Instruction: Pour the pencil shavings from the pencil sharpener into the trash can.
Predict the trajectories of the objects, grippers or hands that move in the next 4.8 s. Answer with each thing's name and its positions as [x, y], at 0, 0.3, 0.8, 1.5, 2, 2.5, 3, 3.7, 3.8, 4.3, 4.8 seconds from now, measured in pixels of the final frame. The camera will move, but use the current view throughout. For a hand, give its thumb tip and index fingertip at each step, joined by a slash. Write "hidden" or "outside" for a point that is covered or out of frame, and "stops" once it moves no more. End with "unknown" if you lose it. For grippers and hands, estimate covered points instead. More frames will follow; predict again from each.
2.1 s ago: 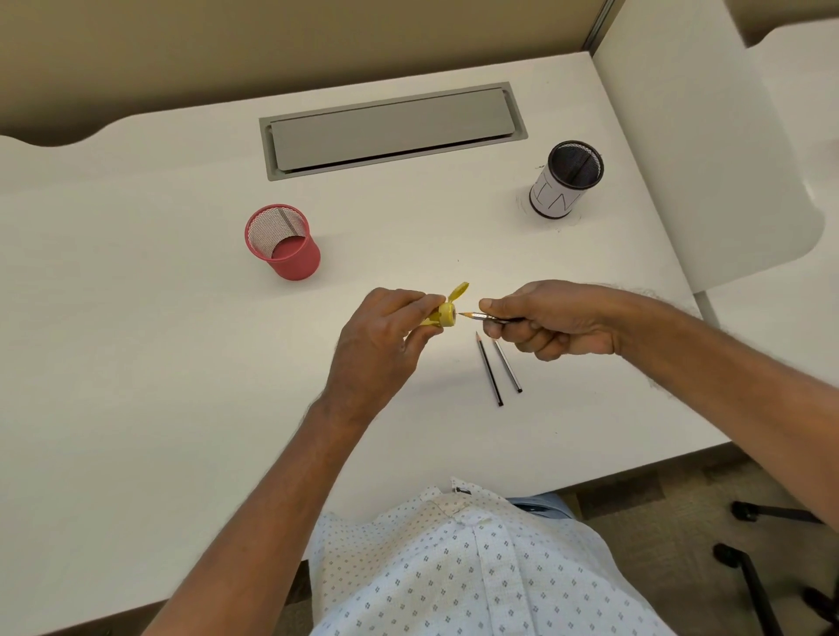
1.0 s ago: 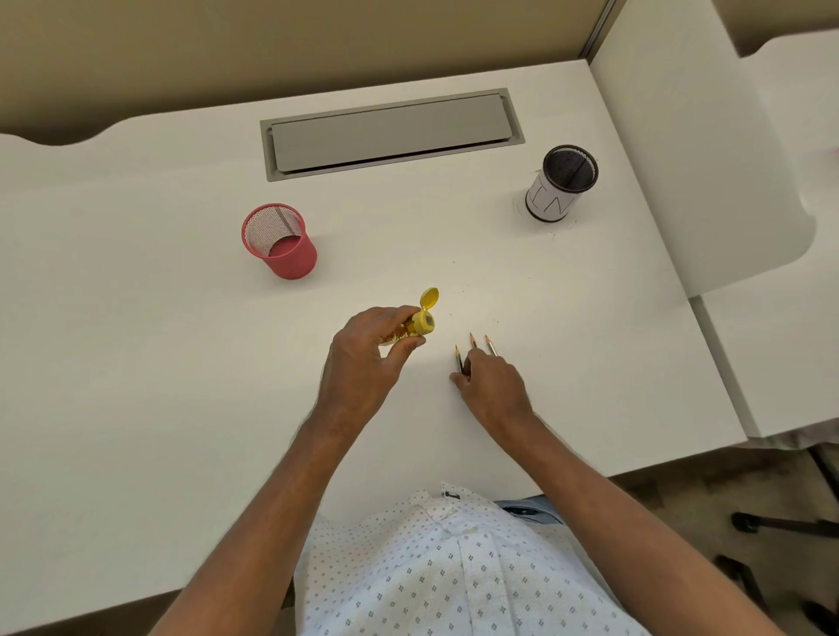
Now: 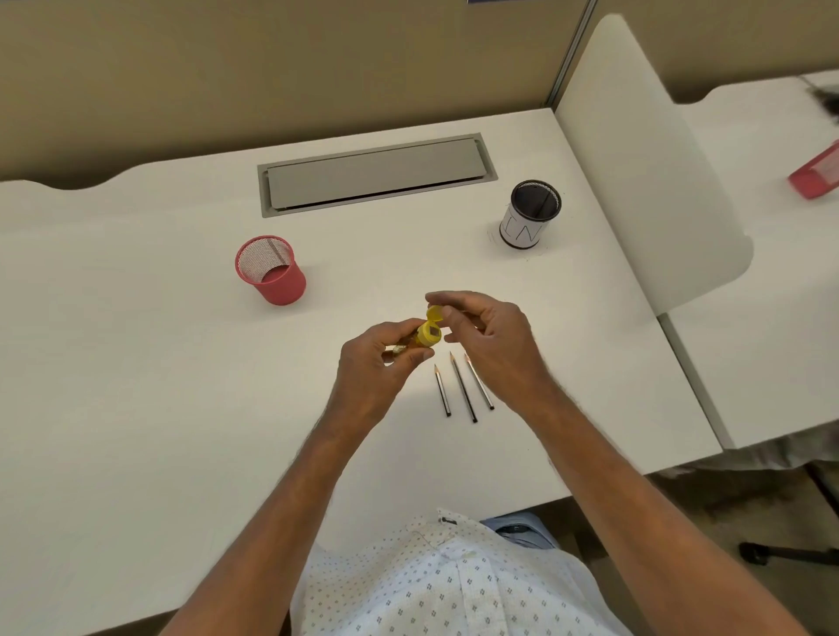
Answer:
translucent yellow sharpener container: [408, 342] [430, 324] [480, 300] [508, 251] [525, 199] [520, 188] [516, 190] [513, 190] [511, 190] [504, 203] [503, 211]
yellow sharpener cap with flip lid: [429, 333] [449, 315] [498, 291] [528, 247] [541, 197] [542, 181] [548, 187] [554, 188] [559, 189] [516, 282] [509, 301]
left hand: [429, 347]/[431, 316] [454, 329]/[454, 300] [505, 303]/[514, 274] [529, 255]/[523, 232] [541, 205]/[538, 191] [530, 193]/[528, 177] [526, 196]/[522, 179] [522, 194]/[517, 179] [522, 195]/[516, 178] [517, 206]/[509, 190] [517, 212]/[508, 197]
right hand: [447, 311]/[429, 297] [467, 314]/[458, 294] [512, 294]/[506, 276] [529, 249]/[528, 228] [539, 201]/[541, 181] [544, 187]/[541, 169] [553, 191]/[543, 173] [550, 194]/[557, 176] [552, 193]/[564, 177] [512, 287]/[519, 278] [505, 305]/[516, 291]

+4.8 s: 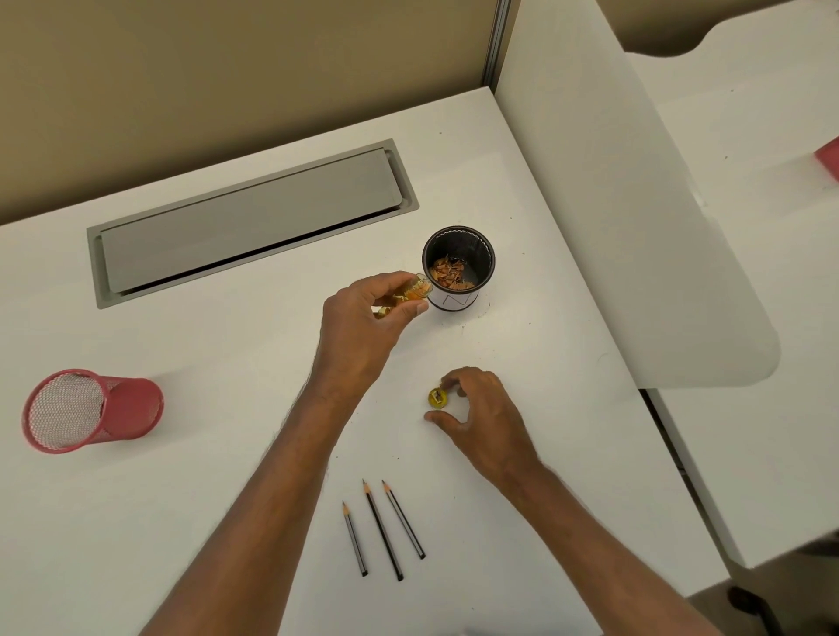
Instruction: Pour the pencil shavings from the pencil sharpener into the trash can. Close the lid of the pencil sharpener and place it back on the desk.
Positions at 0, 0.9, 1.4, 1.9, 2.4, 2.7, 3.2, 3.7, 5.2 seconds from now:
translucent yellow sharpener container: [402, 296] [473, 295] [487, 262] [485, 261] [485, 259] [486, 256] [491, 255] [457, 323] [390, 444]
yellow sharpener cap with flip lid: [438, 397] [438, 397] [438, 397] [438, 397] [438, 397] [438, 397] [438, 397] [438, 397] [417, 432]
left hand: [422, 299]/[409, 272] [455, 299]/[448, 270] [470, 283]/[431, 227] [469, 284]/[432, 231] [470, 284]/[432, 231] [469, 284]/[431, 231] [468, 287]/[429, 230] [449, 338]/[447, 320] [408, 452]/[403, 428]
right hand: [429, 411]/[444, 387] [480, 311]/[493, 287] [487, 267]/[486, 242] [480, 263]/[487, 242] [478, 263]/[478, 241] [486, 268]/[483, 242] [497, 269]/[504, 243] [453, 362]/[471, 347] [422, 443]/[437, 432]

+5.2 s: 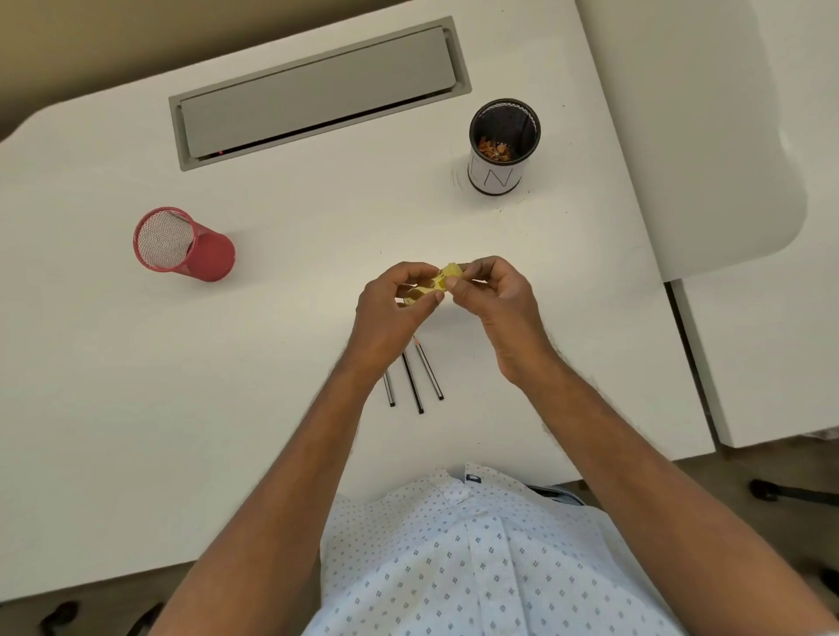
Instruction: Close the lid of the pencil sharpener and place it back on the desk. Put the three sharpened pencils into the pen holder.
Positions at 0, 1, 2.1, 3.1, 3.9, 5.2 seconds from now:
translucent yellow sharpener container: [423, 288] [423, 290] [416, 221] [429, 223] stops
yellow sharpener cap with flip lid: [448, 275] [448, 281] [405, 215] stops
short black and silver pencil: [388, 387] [388, 387] [388, 387] [388, 387] [375, 369] [113, 229]
long black and silver pencil: [412, 379] [412, 379] [412, 379] [412, 379] [412, 379] [130, 210]
medium black and silver pencil: [429, 368] [429, 368] [429, 368] [429, 368] [427, 357] [149, 226]
left hand: [439, 292]/[436, 273] [440, 294]/[440, 273] [364, 283]/[346, 252] [368, 352]/[355, 341] [368, 381]/[360, 401] [103, 223]/[99, 220]
right hand: [452, 283]/[466, 276] [448, 287]/[453, 272] [413, 223]/[413, 202] [435, 339]/[438, 324] [430, 371]/[436, 366] [132, 209]/[107, 203]

